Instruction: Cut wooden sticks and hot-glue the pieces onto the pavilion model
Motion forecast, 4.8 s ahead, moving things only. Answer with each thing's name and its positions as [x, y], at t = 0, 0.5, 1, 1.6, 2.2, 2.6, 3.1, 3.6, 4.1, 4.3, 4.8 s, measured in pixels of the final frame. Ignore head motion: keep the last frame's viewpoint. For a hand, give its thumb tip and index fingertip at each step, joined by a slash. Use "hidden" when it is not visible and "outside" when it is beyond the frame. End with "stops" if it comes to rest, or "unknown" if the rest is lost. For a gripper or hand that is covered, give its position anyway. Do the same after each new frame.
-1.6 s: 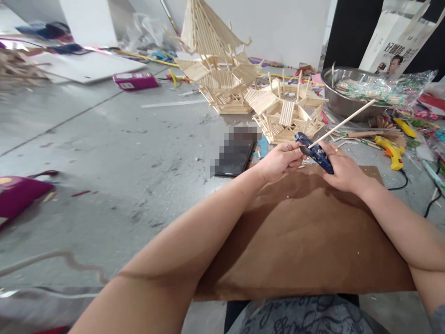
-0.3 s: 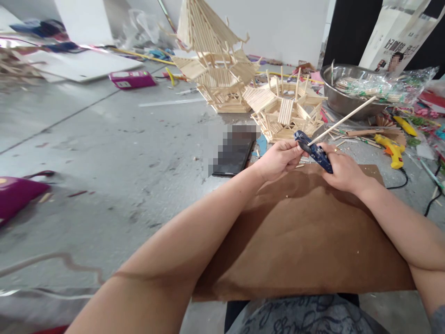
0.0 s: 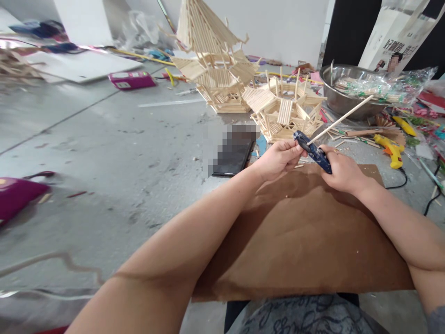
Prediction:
blue pipe cutter: [315, 153] [316, 151] [323, 158] [341, 155] [339, 150] stops
thin wooden stick: [336, 123] [335, 120] [353, 130] [333, 140] [324, 149] [321, 154] [321, 156] [320, 153] [319, 155] [315, 163] [317, 159]
left hand: [308, 149]/[303, 157] [308, 145]/[302, 154] [314, 154]/[303, 166] [310, 156]/[306, 162] [306, 156]/[300, 163] [306, 156]/[299, 160] [309, 158]/[302, 167] [307, 153]/[301, 163] [293, 142]/[291, 146] [306, 151]/[305, 158] [315, 167]/[313, 172]
right hand: [323, 170]/[317, 150] [325, 170]/[314, 142] [325, 171]/[314, 138] [335, 154]/[338, 138] [333, 150]/[330, 141] [324, 155]/[330, 158] [327, 157]/[328, 159] [325, 154]/[327, 159] [327, 157]/[328, 159] [321, 162]/[319, 162] [320, 158]/[321, 145]

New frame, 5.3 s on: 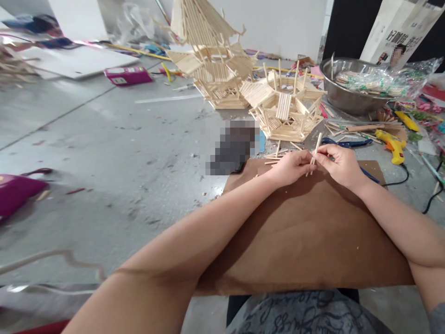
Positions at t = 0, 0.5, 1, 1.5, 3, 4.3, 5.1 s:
thin wooden stick: [315, 153] [314, 154] [313, 154] [314, 154] [316, 154] [326, 144] [309, 130]
left hand: [316, 167]/[314, 169] [314, 169]/[310, 173] [314, 170]/[308, 173] [312, 169]/[305, 175] [312, 172]/[311, 176] [319, 164]/[316, 175] [308, 149]/[308, 157]
right hand: [315, 156]/[311, 157] [313, 160]/[309, 160] [313, 161]/[307, 159] [312, 162]/[309, 163] [312, 162]/[311, 167] [317, 155]/[317, 157] [348, 149]/[353, 151]

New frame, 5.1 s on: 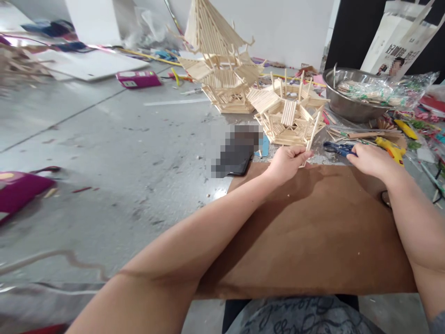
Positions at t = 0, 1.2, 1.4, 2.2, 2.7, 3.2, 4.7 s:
blue pipe cutter: [342, 149] [343, 139] [342, 140] [321, 148] [318, 149] [318, 149] [322, 151]
thin wooden stick: [312, 135] [326, 153] [313, 134] [315, 132] [316, 134] stops
left hand: [311, 154]/[310, 162] [321, 170]/[321, 178] [310, 154]/[311, 163] [299, 147]/[300, 153] [299, 148]/[301, 151] [299, 149]/[300, 151] [300, 149]/[300, 156]
right hand: [349, 155]/[353, 157] [339, 154]/[326, 149] [332, 157]/[327, 154] [332, 166]/[325, 142] [330, 167]/[325, 145] [329, 167]/[324, 146] [332, 167]/[329, 163]

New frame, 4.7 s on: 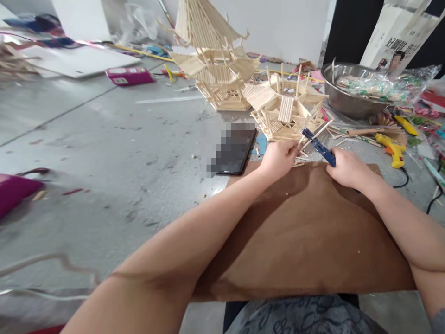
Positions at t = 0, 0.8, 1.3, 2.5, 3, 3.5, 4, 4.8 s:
left hand: [299, 146]/[299, 154] [304, 142]/[305, 150] [306, 141]/[302, 151] [308, 142]/[304, 153] [311, 148]/[303, 156] stops
right hand: [331, 165]/[329, 161] [319, 167]/[319, 156] [324, 170]/[315, 155] [327, 168]/[318, 139] [327, 167]/[318, 137] [327, 167]/[317, 142] [327, 168]/[316, 142] [324, 167]/[319, 150]

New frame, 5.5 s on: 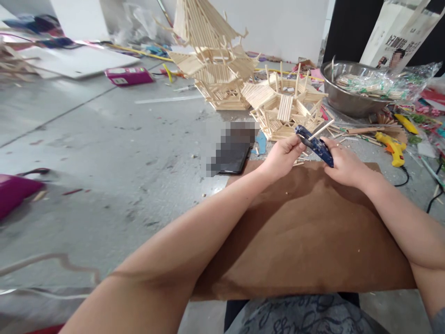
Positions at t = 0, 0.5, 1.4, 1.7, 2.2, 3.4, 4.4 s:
blue pipe cutter: [317, 147] [323, 150] [334, 144] stops
thin wooden stick: [318, 133] [325, 138] [315, 156] [315, 156] [315, 159] [310, 159] [312, 163]
left hand: [312, 145]/[304, 152] [313, 147]/[305, 158] [313, 159]/[309, 167] [313, 160]/[306, 165] [312, 162]/[304, 167] [296, 162]/[293, 168] [311, 160]/[307, 165]
right hand: [326, 164]/[318, 140] [328, 164]/[316, 135] [320, 158]/[316, 153] [318, 159]/[319, 160] [318, 160]/[320, 163] [316, 162]/[312, 162] [314, 160]/[314, 161]

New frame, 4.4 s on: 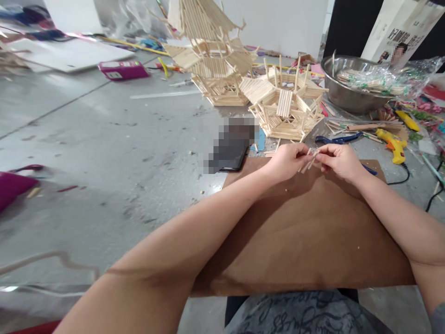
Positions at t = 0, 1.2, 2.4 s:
right hand: [314, 157]/[313, 157] [306, 169]/[306, 175] [289, 249]/[283, 222]

